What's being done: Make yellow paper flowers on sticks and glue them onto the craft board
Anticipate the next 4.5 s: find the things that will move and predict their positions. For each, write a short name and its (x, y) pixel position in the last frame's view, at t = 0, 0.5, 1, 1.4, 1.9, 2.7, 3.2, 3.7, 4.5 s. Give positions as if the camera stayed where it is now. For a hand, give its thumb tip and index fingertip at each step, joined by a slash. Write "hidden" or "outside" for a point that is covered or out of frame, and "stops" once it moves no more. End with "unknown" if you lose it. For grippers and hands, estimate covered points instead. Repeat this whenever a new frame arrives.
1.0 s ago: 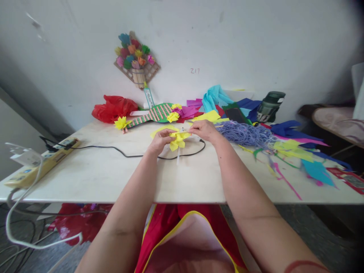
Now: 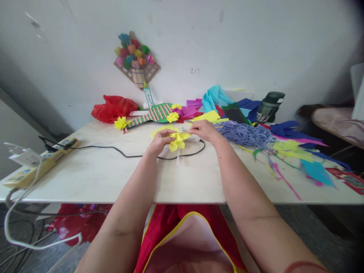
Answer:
right hand: (189, 131)/(190, 134) (189, 130)/(191, 135) (190, 130)/(190, 133) (190, 131)/(190, 133) (190, 131)/(190, 132) (188, 130)/(188, 132) (182, 132)/(181, 132) stops

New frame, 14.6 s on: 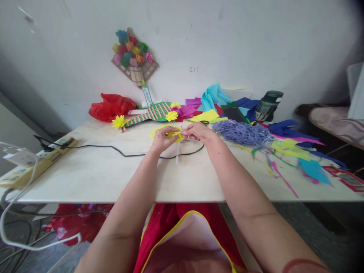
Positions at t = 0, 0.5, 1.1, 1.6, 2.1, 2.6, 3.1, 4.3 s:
thin wooden stick: (207, 133) (207, 133) (206, 134) (207, 135) (208, 134) (208, 135) (214, 136) (229, 148)
right hand: (182, 133)/(183, 133) (181, 133)/(186, 134) (182, 133)/(182, 136) (182, 132)/(184, 133) (181, 134)/(182, 134) (181, 133)/(186, 134) (189, 129)/(190, 132) (183, 126)/(182, 127)

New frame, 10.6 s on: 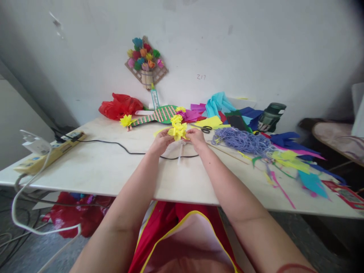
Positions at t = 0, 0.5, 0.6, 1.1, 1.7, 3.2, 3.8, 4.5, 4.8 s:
yellow paper flower: (178, 131) (179, 134) (179, 135) (180, 141) (179, 140) (179, 144) stops
left hand: (175, 136)/(176, 129) (174, 131)/(173, 132) (175, 131)/(174, 133) (178, 135)/(177, 136) (177, 134)/(176, 136) (178, 136)/(178, 137) (177, 138)/(172, 141) (174, 138)/(174, 136) (175, 138)/(175, 134)
right hand: (185, 136)/(187, 132) (187, 132)/(188, 130) (187, 130)/(188, 129) (186, 135)/(187, 136) (187, 133)/(187, 130) (184, 136)/(183, 138) (181, 136)/(181, 138) stops

